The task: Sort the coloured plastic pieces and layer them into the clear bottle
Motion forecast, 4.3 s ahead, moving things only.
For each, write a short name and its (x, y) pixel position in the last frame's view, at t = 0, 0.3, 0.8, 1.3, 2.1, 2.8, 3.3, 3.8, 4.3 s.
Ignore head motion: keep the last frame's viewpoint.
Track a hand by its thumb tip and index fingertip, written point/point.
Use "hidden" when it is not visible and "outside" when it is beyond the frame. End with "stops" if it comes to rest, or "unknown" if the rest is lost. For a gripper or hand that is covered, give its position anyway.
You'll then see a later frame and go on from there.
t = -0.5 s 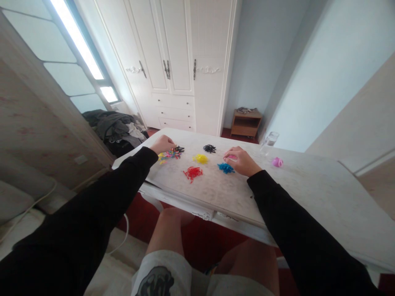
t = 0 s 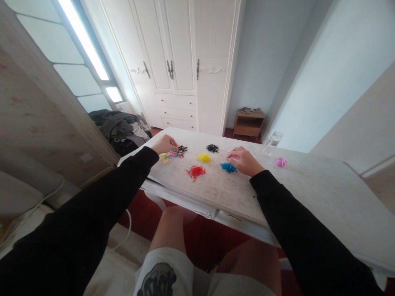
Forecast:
small red plastic piece: hidden hidden hidden hidden hidden (201, 151) (203, 153) (207, 162) (205, 171)
left hand: (179, 149)/(176, 148) (178, 150)/(177, 149) (178, 149)/(176, 148) (176, 150)/(176, 147) (179, 152)/(179, 149) (200, 154)/(200, 150) (204, 155)/(202, 151) (208, 164)/(209, 158) (201, 171)/(206, 167)

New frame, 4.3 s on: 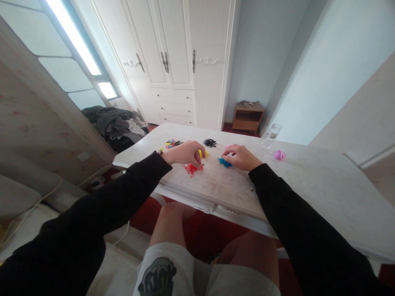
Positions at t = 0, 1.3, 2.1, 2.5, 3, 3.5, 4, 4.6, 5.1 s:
left hand: (198, 167)/(203, 162) (181, 139)/(180, 139) (173, 146)/(173, 147) (173, 142)/(172, 144) (172, 144)/(170, 143) (168, 144)/(168, 141) (169, 147)/(169, 146) (164, 144)/(165, 145) (165, 141)/(165, 144)

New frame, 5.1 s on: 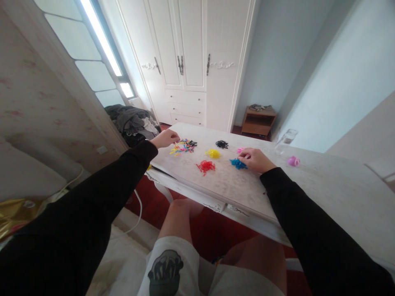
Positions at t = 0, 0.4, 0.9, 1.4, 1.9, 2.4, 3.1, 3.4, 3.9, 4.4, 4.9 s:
left hand: (179, 140)/(179, 143) (181, 141)/(178, 143) (180, 143)/(179, 143) (180, 148)/(179, 148) (184, 145)/(181, 147) (183, 146)/(180, 149) (183, 143)/(179, 144) (184, 145)/(181, 147) (182, 146)/(183, 144) (201, 143)/(201, 139) (214, 149)/(214, 142)

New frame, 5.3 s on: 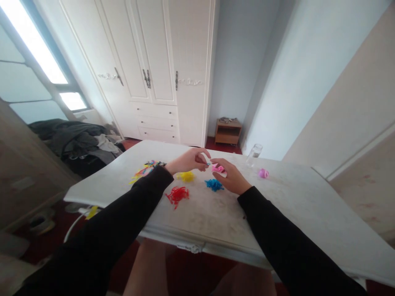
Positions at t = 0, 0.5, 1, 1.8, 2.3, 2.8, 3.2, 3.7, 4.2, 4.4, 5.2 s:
left hand: (209, 169)/(209, 160) (210, 172)/(212, 164) (208, 175)/(210, 168) (187, 194)/(189, 196) (188, 183)/(191, 188) (190, 164)/(192, 165) (191, 164)/(194, 165) (191, 160)/(192, 160) (152, 161)/(147, 162) (153, 166)/(148, 166) (151, 162)/(146, 161)
right hand: (215, 173)/(209, 163) (212, 174)/(205, 171) (214, 170)/(213, 175) (212, 174)/(217, 182) (216, 173)/(213, 176) (208, 189)/(203, 184) (209, 186)/(205, 184) (211, 177)/(208, 175) (213, 176)/(209, 175) (213, 176)/(210, 175) (213, 178)/(210, 178)

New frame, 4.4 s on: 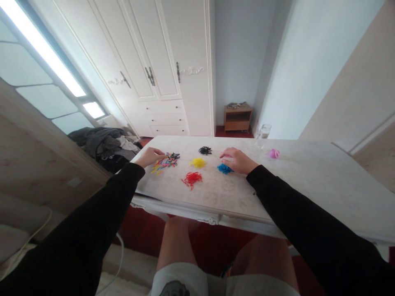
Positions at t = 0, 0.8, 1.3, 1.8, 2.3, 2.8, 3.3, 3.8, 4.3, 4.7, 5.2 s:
small black plastic piece: hidden hidden hidden (214, 156) (211, 156) (203, 143) (205, 147) hidden hidden hidden hidden
left hand: (168, 157)/(164, 158) (166, 154)/(161, 154) (182, 151)/(178, 154) (216, 161)/(214, 160) (214, 160)/(211, 158) (206, 143)/(204, 144) (205, 148)/(205, 147) (205, 147)/(203, 147) (206, 149)/(204, 148) (207, 160)/(204, 158) (208, 159)/(202, 161)

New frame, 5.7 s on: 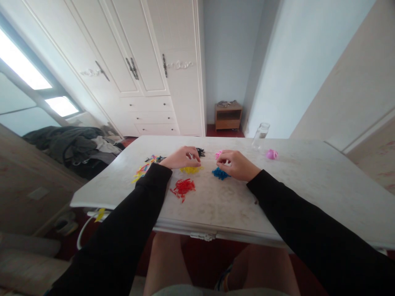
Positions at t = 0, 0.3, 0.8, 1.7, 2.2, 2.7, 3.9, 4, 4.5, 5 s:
small red plastic piece: hidden hidden hidden hidden hidden hidden hidden hidden (177, 174) (180, 184)
left hand: (201, 165)/(200, 164) (203, 171)/(204, 169) (196, 165)/(203, 165) (160, 150)/(160, 149) (155, 161)/(151, 164) (158, 163)/(153, 167) (152, 166)/(148, 167) (152, 163)/(148, 165) (176, 179)/(171, 176) (180, 187)/(179, 186)

